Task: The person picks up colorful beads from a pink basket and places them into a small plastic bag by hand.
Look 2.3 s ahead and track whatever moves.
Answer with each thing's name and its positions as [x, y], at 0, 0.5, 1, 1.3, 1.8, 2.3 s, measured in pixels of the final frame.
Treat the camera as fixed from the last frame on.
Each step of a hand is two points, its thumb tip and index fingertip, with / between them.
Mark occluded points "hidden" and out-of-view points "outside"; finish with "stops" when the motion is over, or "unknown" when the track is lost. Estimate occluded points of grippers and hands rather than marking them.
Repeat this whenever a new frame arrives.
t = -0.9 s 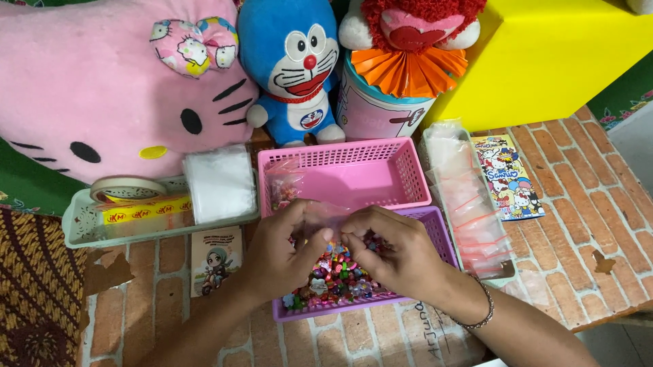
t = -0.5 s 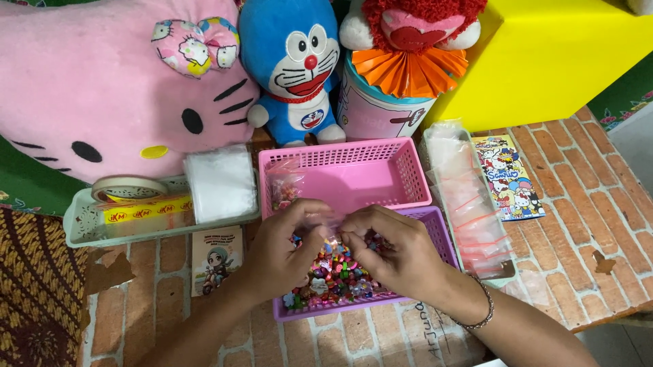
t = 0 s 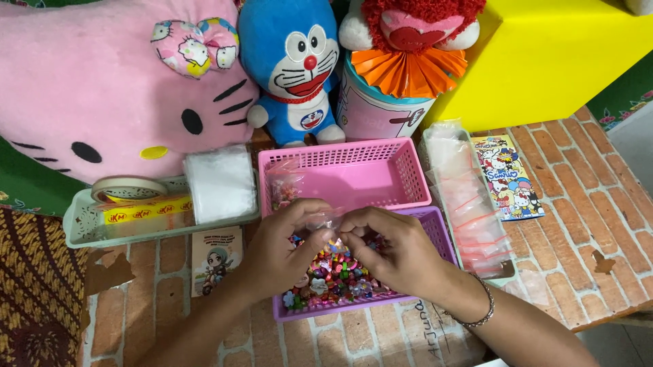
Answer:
left hand: [329, 230]/[333, 204] [324, 218]/[326, 216] [324, 213]/[331, 229] [327, 214]/[325, 243] [314, 210]/[316, 243] [314, 212]/[316, 242]
right hand: [343, 234]/[337, 230] [346, 227]/[334, 224] [344, 229]/[335, 218] [346, 227]/[338, 214] [345, 230]/[342, 220] [343, 229]/[344, 218]

